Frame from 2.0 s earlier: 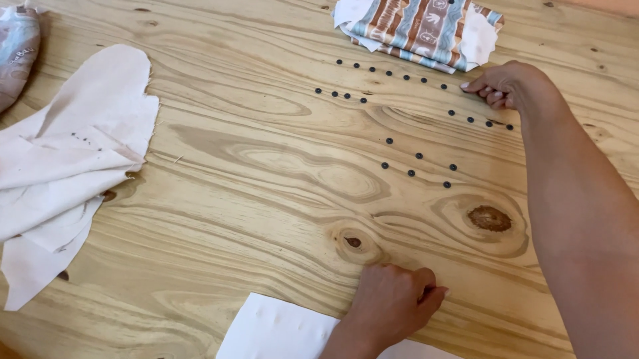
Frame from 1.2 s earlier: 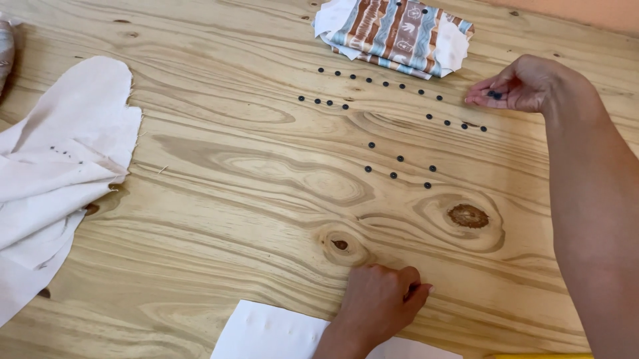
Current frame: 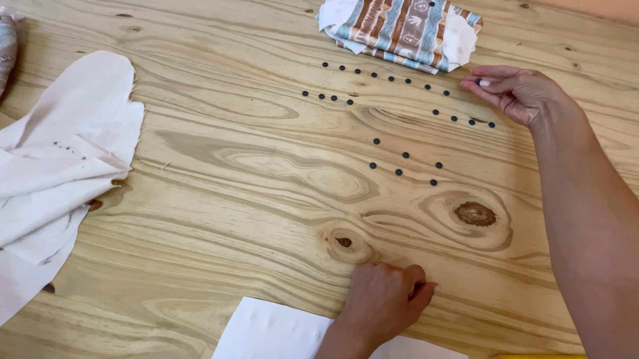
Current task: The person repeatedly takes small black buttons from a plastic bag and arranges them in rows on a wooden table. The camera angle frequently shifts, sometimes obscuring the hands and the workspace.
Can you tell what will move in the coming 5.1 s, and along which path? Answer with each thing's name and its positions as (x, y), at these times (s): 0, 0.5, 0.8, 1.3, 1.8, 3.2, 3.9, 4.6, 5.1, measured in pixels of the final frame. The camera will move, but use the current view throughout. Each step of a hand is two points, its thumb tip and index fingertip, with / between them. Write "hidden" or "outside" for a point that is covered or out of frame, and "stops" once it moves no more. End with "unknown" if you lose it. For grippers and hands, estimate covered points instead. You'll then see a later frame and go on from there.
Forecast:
small black button: (478, 82) (482, 82) (482, 82) (472, 95) (473, 95) (473, 95) (473, 95) hidden hidden
small black button: hidden hidden hidden hidden (516, 101) (495, 100) (493, 100) (484, 119) hidden
left hand: (433, 285)/(411, 296) (432, 284)/(411, 296) (431, 285)/(410, 296) (431, 285)/(409, 296) (432, 286)/(410, 296) (433, 284)/(411, 295) (432, 282)/(412, 292) (433, 286)/(414, 288) outside
right hand: (485, 91)/(474, 71) (485, 90)/(478, 77) (488, 85)/(482, 86) (482, 94)/(474, 94) (531, 87)/(494, 86) (496, 87)/(500, 84) (498, 101)/(490, 92) (602, 280)/(606, 273) outside

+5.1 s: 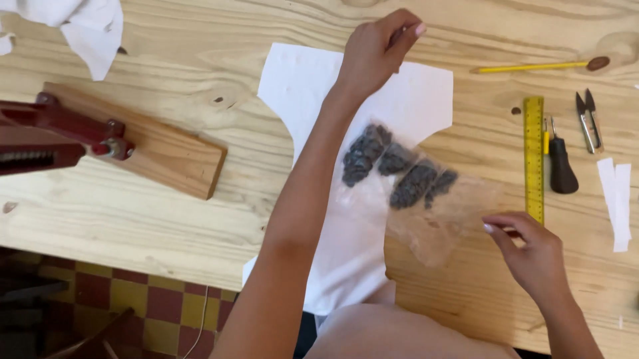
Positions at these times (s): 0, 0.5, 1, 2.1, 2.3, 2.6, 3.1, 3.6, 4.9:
clear plastic bag of black buttons: (404, 184) (404, 184) (406, 173) (406, 172) (405, 168) (404, 168) (403, 172) (405, 172) (413, 170)
left hand: (421, 26)/(416, 38) (416, 253)/(427, 236) (387, 224)/(374, 213) (402, 223)/(401, 222) (399, 222)/(398, 217) (397, 211)/(392, 215) (388, 223)/(384, 223) (394, 224)/(387, 226) (413, 213)/(410, 211)
right hand: (489, 226)/(485, 220) (427, 228)/(422, 213) (428, 245)/(432, 236) (413, 225)/(407, 219) (411, 222)/(409, 219) (403, 221)/(402, 215) (404, 227)/(403, 221) (409, 227)/(407, 220) (432, 215)/(433, 199)

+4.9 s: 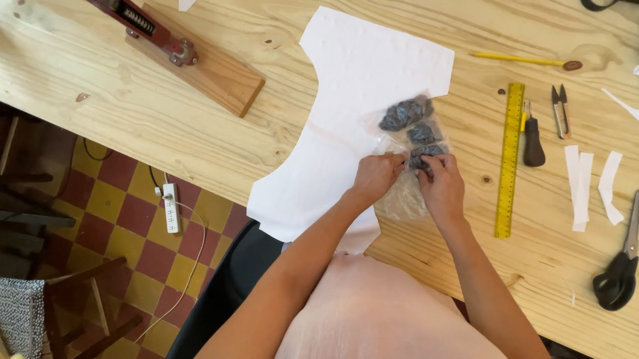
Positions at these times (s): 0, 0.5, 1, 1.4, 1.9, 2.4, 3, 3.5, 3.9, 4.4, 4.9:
clear plastic bag of black buttons: (412, 152) (411, 153) (409, 154) (411, 152) (413, 152) (414, 154) (430, 164) stops
small black button: hidden hidden hidden hidden (406, 140) (409, 136) (413, 77) outside outside outside outside
small black button: hidden hidden hidden hidden hidden hidden hidden hidden (413, 13) outside outside
left hand: (403, 166)/(401, 166) (396, 166)/(393, 170) (392, 171)/(387, 169) (386, 146)/(388, 144) (400, 143)/(409, 130) (402, 137)/(414, 125) (411, 83)/(411, 74) outside outside outside outside
right hand: (419, 173)/(422, 159) (419, 177)/(422, 162) (417, 178)/(420, 165) (422, 175)/(425, 162) (422, 173)/(427, 159) (423, 171)/(428, 158) (428, 85)/(413, 74) outside outside outside outside

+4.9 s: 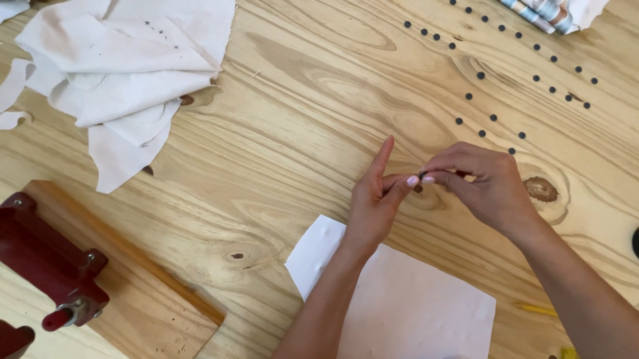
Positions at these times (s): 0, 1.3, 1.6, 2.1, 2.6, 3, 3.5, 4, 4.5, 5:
small black button: (421, 177) (508, 95) (508, 95) (508, 95) (508, 95) (508, 95) (508, 95) hidden hidden hidden
small black button: hidden (379, 201) (375, 204) (483, 133) (531, 106) (534, 112) (534, 112) hidden hidden hidden
left hand: (416, 177)/(387, 136) (343, 156)/(401, 146) (331, 163)/(390, 144) (331, 153)/(393, 138) (330, 150)/(392, 136) (328, 151)/(390, 137) (390, 247)/(453, 231) outside outside outside
right hand: (428, 173)/(425, 173) (487, 137)/(481, 129) (380, 207)/(379, 201) (490, 132)/(487, 129) (542, 105)/(536, 106) (583, 111)/(577, 108) outside outside outside outside

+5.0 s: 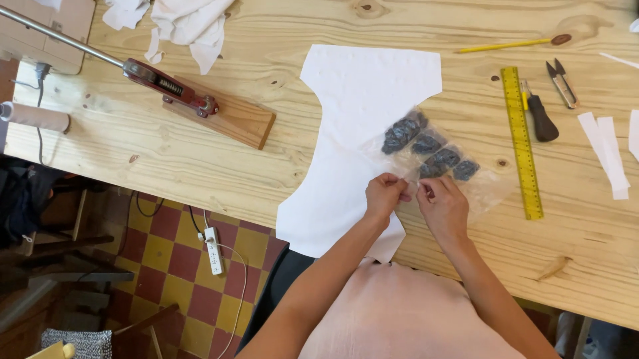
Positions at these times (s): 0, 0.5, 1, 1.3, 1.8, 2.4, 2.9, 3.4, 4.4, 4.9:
clear plastic bag of black buttons: (431, 160) (437, 163) (434, 160) (429, 161) (426, 173) stops
left hand: (405, 185)/(405, 184) (400, 173)/(401, 170) (394, 179)/(395, 174) (392, 173)/(397, 168) (404, 179)/(402, 188) (411, 167)/(409, 168) (409, 168)/(407, 171) (412, 165)/(410, 165) (410, 169)/(407, 171) (411, 169)/(406, 169)
right hand: (421, 188)/(421, 185) (414, 184)/(416, 177) (409, 172)/(409, 168) (410, 171)/(410, 168) (433, 154)/(427, 142) (430, 157)/(427, 143) (423, 155)/(425, 152) (429, 162)/(427, 153) (423, 160)/(427, 156) (423, 160)/(427, 156)

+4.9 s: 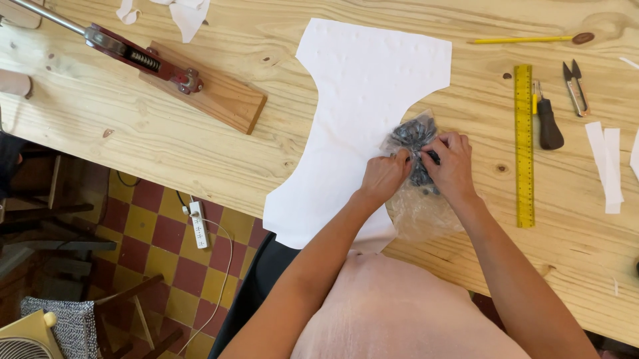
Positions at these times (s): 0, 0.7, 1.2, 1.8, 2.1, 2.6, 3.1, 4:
clear plastic bag of black buttons: (419, 166) (420, 167) (420, 166) (416, 166) (417, 165) (413, 167) (413, 181) (413, 181)
handful of black buttons: hidden hidden hidden (392, 163) (389, 160) (383, 163) (415, 158) (415, 145)
left hand: (408, 163)/(402, 163) (408, 162)/(404, 156) (410, 165)/(404, 161) (396, 169)/(394, 164) (393, 167)/(392, 163) (387, 167)/(391, 164) (420, 164)/(419, 157) (398, 113)/(433, 105)
right hand: (421, 155)/(426, 151) (422, 158)/(425, 148) (422, 157)/(427, 149) (422, 157)/(427, 148) (422, 156)/(426, 148) (422, 156)/(427, 148) (435, 128)/(400, 130) (468, 125)/(440, 97)

